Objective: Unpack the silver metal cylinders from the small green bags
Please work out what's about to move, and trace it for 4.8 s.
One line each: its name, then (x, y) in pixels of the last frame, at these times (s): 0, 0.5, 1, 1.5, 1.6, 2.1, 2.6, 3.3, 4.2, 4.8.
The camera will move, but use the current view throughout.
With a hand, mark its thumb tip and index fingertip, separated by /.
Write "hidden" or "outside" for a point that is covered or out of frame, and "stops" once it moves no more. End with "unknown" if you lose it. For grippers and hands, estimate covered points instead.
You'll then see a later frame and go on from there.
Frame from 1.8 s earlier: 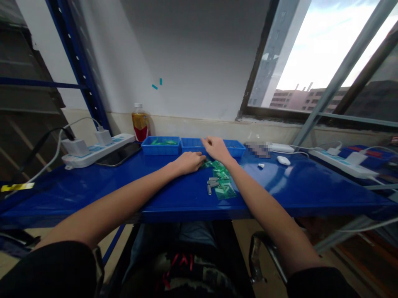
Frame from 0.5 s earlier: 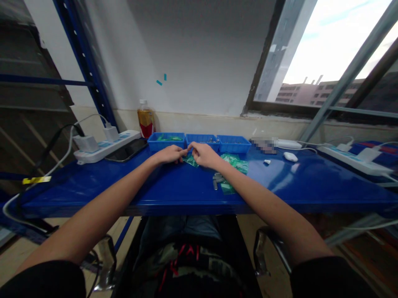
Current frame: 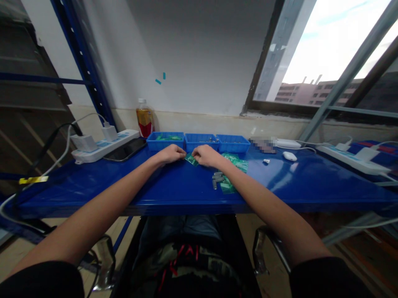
small green plastic bag: (192, 160) (192, 159) (194, 158) (195, 159) (196, 158) (195, 155) (193, 152) (190, 155) stops
left hand: (185, 156)/(187, 160) (187, 156)/(190, 157) (188, 153)/(189, 153) (190, 154)/(188, 148) (190, 152)/(189, 147) (190, 149)/(191, 144) (192, 149)/(191, 142) (192, 151)/(192, 145) stops
right hand: (197, 158)/(192, 159) (196, 156)/(193, 158) (195, 153)/(193, 155) (194, 153)/(194, 156) (194, 152)/(195, 154) (196, 150)/(196, 154) (197, 146)/(195, 150) (194, 149)/(193, 152) stops

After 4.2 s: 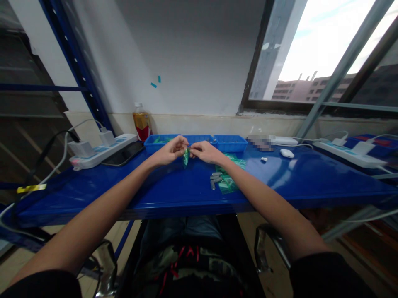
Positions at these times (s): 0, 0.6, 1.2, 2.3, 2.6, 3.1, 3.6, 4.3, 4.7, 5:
small green plastic bag: (186, 156) (186, 157) (186, 158) (190, 146) (190, 141) (159, 130) (155, 139) stops
small green plastic bag: hidden hidden hidden hidden hidden hidden (221, 160) (218, 159) (199, 159) (194, 154)
left hand: (189, 153)/(187, 146) (189, 153)/(187, 148) (188, 159)/(185, 154) (184, 150)/(183, 150) (187, 144)/(187, 157) (154, 128)/(157, 134) (189, 157)/(185, 163) (185, 158)/(184, 161) (190, 157)/(189, 158) (189, 154)/(193, 150)
right hand: (192, 152)/(190, 157) (189, 152)/(190, 156) (189, 153)/(187, 155) (194, 148)/(197, 148) (198, 143)/(197, 141) (197, 143)/(190, 138) (218, 133)/(211, 128) (220, 156)/(218, 156) (198, 153)/(196, 152) (195, 149)/(194, 147)

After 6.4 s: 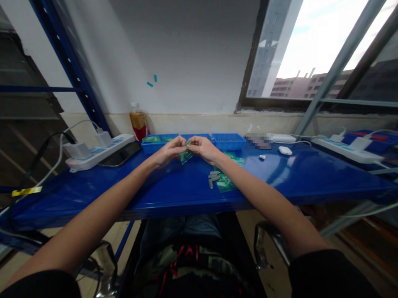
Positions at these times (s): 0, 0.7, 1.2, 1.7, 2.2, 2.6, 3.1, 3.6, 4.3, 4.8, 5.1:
small green plastic bag: (186, 155) (186, 154) (186, 153) (187, 153) (190, 140) (186, 145) (185, 144) (184, 145) (164, 139) (161, 139) hidden
small green plastic bag: hidden hidden hidden hidden hidden hidden hidden hidden (217, 160) (199, 148) (186, 146)
left hand: (188, 148)/(184, 146) (189, 150)/(183, 147) (188, 149)/(181, 146) (190, 148)/(182, 145) (180, 135)/(184, 145) (189, 151)/(188, 151) (189, 151)/(184, 152) (186, 150)/(184, 147) (163, 142)/(162, 138) (186, 144)/(186, 149) (182, 140)/(188, 151)
right hand: (184, 147)/(189, 145) (185, 146)/(187, 145) (184, 145)/(188, 144) (185, 145)/(188, 144) (194, 136)/(199, 135) (189, 142)/(194, 139) (188, 142)/(194, 140) (189, 144)/(192, 143) (216, 159)/(213, 151) (202, 146)/(197, 142) (195, 146)/(190, 146)

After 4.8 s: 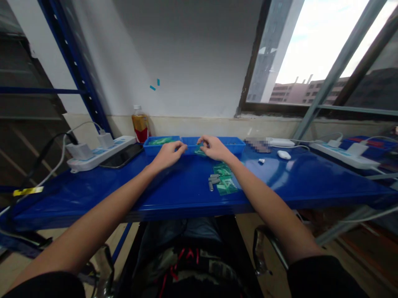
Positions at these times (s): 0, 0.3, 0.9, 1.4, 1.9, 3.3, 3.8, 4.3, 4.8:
small green plastic bag: (200, 151) (187, 148) (186, 139) (180, 143) (187, 153) (189, 156) stops
left hand: (187, 146)/(187, 151) (184, 142)/(189, 154) (188, 148)/(187, 143) (189, 147)/(188, 146) (184, 155)/(189, 152) (185, 157)/(191, 153) stops
right hand: (203, 148)/(198, 145) (196, 149)/(192, 148) (195, 143)/(194, 140) (191, 146)/(189, 148) (193, 153)/(188, 155) (196, 155)/(191, 160) stops

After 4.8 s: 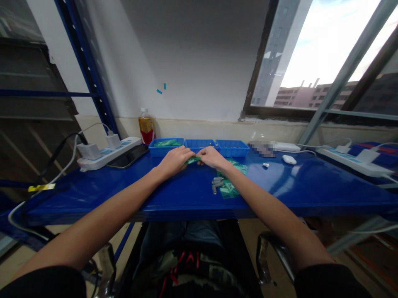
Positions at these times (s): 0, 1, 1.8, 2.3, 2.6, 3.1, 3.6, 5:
small green plastic bag: (193, 160) (185, 152) (186, 154) (174, 142) (173, 142) (171, 142) (171, 142) hidden
small green plastic bag: hidden hidden hidden hidden (228, 163) (213, 156) (196, 154) (190, 155)
left hand: (188, 160)/(193, 158) (195, 158)/(192, 155) (191, 160)/(190, 160) (169, 143)/(168, 127) (180, 146)/(181, 134) (200, 161)/(204, 159) (197, 148)/(194, 151) (194, 148)/(193, 150)
right hand: (198, 159)/(195, 163) (192, 152)/(189, 146) (192, 154)/(191, 156) (212, 143)/(211, 146) (223, 141)/(227, 148) (214, 161)/(214, 160) (198, 154)/(196, 155) (193, 153)/(193, 145)

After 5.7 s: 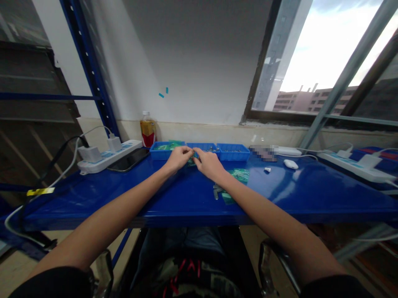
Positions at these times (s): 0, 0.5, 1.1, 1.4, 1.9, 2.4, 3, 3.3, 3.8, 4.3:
small green plastic bag: (192, 160) (189, 153) (177, 146) (177, 146) hidden hidden hidden hidden hidden hidden
small green plastic bag: hidden hidden (226, 177) (224, 176) (202, 159) (198, 159) (196, 159) (194, 162) (192, 163) (168, 145)
left hand: (195, 152)/(194, 156) (187, 145)/(188, 148) (169, 144)/(168, 149) (173, 139)/(173, 136) (200, 156)/(200, 150) (197, 155)/(202, 148) (194, 152)/(196, 154) (194, 154)/(195, 157) (194, 154)/(194, 157) (163, 140)/(165, 139)
right hand: (194, 159)/(193, 150) (195, 159)/(197, 160) (222, 167)/(223, 161) (223, 175)/(221, 175) (203, 151)/(202, 151) (200, 155)/(199, 154) (199, 154)/(197, 148) (198, 157)/(194, 151) (198, 158)/(198, 160) (211, 160)/(212, 157)

